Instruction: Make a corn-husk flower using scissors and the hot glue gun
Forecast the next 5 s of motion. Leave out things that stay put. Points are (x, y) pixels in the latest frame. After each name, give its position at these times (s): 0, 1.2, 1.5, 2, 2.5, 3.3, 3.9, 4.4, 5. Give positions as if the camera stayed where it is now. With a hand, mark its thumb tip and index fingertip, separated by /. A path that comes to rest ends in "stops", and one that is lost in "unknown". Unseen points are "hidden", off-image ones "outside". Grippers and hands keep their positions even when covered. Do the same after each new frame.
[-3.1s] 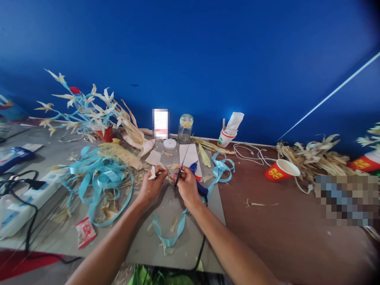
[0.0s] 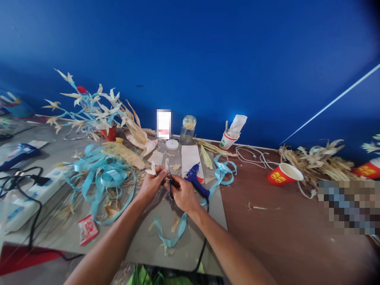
black-handled scissors: (170, 180) (190, 169) (194, 170) (185, 172) (178, 180) (173, 181) (173, 183) stops
pointed corn-husk petals: (152, 170) (159, 173) (155, 169) (153, 170) (143, 167) stops
narrow corn-husk strip: (167, 165) (175, 175) (175, 172) (173, 175) (168, 172) (162, 170) stops
left hand: (168, 170)/(167, 175) (175, 176)/(172, 180) (173, 174)/(172, 175) (171, 171)/(169, 173) (163, 166)/(161, 168) (159, 165)/(157, 166) stops
right hand: (168, 184)/(165, 183) (183, 171)/(187, 164) (188, 168)/(193, 163) (178, 173)/(183, 166) (168, 184)/(172, 175) (168, 185)/(168, 188) (167, 186)/(169, 192) stops

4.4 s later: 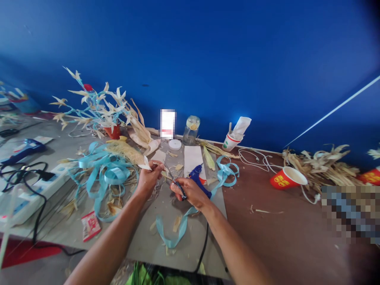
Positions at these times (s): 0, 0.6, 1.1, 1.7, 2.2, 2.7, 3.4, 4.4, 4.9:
right hand: (171, 186)/(173, 192) (170, 186)/(172, 192) (169, 188)/(171, 191) (168, 189)/(170, 189) (171, 183)/(173, 183) (170, 184)/(170, 184) (170, 187)/(168, 189) stops

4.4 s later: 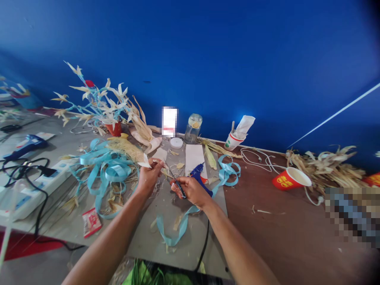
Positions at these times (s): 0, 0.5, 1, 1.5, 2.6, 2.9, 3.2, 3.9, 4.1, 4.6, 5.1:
black-handled scissors: (176, 180) (176, 180) (179, 180) (177, 179) (180, 189) stops
pointed corn-husk petals: (145, 162) (145, 162) (143, 163) (143, 163) (165, 170) (161, 168) (166, 170) (172, 173) (173, 177) (183, 173) (179, 181)
narrow corn-husk strip: (166, 166) (166, 166) (166, 165) (165, 161) (181, 174) (180, 169) (183, 172) (175, 185) (173, 188) (190, 183) (199, 181)
left hand: (164, 162)/(162, 164) (164, 161)/(162, 164) (162, 161)/(161, 161) (165, 162)/(162, 160) (180, 174)/(181, 173) (177, 169)/(177, 168) (177, 172)/(178, 169) (176, 180)/(177, 176) (178, 181)/(179, 179) (180, 180)/(184, 181) (176, 185)/(175, 187)
right hand: (170, 187)/(169, 186) (170, 187)/(170, 187) (173, 182)/(175, 176) (176, 188)/(179, 178) (188, 168)/(187, 172) (186, 168)/(184, 170) (189, 168)/(188, 171) (180, 182)/(178, 183) (178, 185)/(176, 187) (194, 177)/(193, 179) (201, 177)/(199, 181)

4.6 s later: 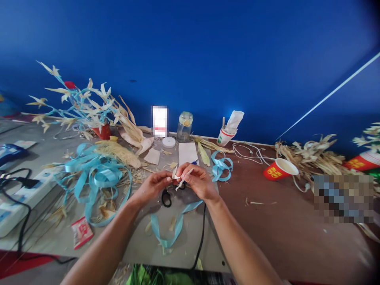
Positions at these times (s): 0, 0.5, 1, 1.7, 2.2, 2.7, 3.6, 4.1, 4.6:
pointed corn-husk petals: (174, 173) (171, 181) (166, 167) (170, 168) (166, 166) (166, 165) (170, 166) (167, 175) (169, 178)
narrow corn-husk strip: (181, 183) (190, 180) (197, 169) (161, 184) (151, 198) (156, 193) (178, 171) (181, 170) (178, 173)
left hand: (172, 180)/(176, 181) (167, 186)/(167, 189) (164, 173)/(164, 173) (169, 176)/(167, 173) (166, 172)/(163, 170) (165, 174)/(163, 170) (167, 176)/(167, 170) (170, 178)/(168, 176) (170, 179)/(168, 178)
right hand: (185, 177)/(184, 179) (191, 176)/(190, 180) (199, 166)/(198, 168) (166, 186)/(157, 183) (158, 199)/(151, 197) (161, 194)/(154, 193) (182, 167)/(181, 173) (182, 168)/(181, 174) (181, 168)/(181, 176)

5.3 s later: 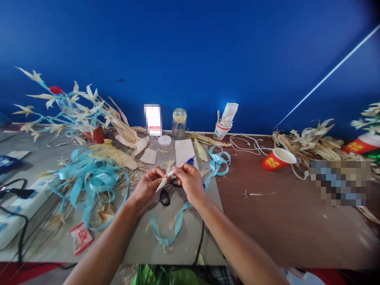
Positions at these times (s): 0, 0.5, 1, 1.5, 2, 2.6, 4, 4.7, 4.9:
blue hot glue gun: (191, 165) (191, 165) (191, 165) (191, 165) (191, 165) (188, 173) (185, 171) (179, 179) (179, 179)
pointed corn-husk petals: (165, 177) (163, 176) (163, 171) (160, 168) (156, 164) (156, 164) (151, 166) stops
narrow corn-husk strip: (171, 173) (169, 172) (169, 171) (171, 167) (164, 162) (164, 162) (160, 161) stops
left hand: (166, 179)/(163, 179) (166, 178)/(163, 177) (164, 178)/(160, 172) (161, 172)/(157, 170) (157, 169)/(152, 166) (156, 170)/(150, 166) (153, 167)/(149, 164) stops
right hand: (174, 167)/(174, 174) (173, 168)/(173, 174) (174, 168)/(175, 173) (179, 165)/(180, 166) (179, 175)/(178, 178) (192, 188)/(195, 170) (185, 178)/(181, 174) (179, 188)/(174, 186) (179, 187)/(172, 185)

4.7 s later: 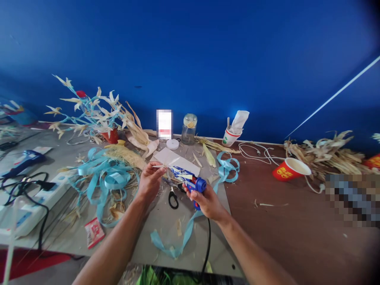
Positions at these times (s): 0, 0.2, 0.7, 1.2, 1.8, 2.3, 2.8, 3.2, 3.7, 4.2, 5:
blue hot glue gun: (192, 182) (191, 182) (190, 180) (190, 180) (190, 179) (191, 178) (193, 176) (193, 176) (193, 177) (194, 175) (196, 174)
right hand: (191, 191)/(185, 188) (191, 190)/(183, 188) (190, 189)/(182, 189) (189, 188)/(183, 189) (190, 188)/(184, 189) (190, 187)/(184, 189) (191, 185)/(186, 189) (191, 184)/(186, 188) (191, 184)/(186, 188) (192, 183)/(187, 187) (195, 180)/(187, 185)

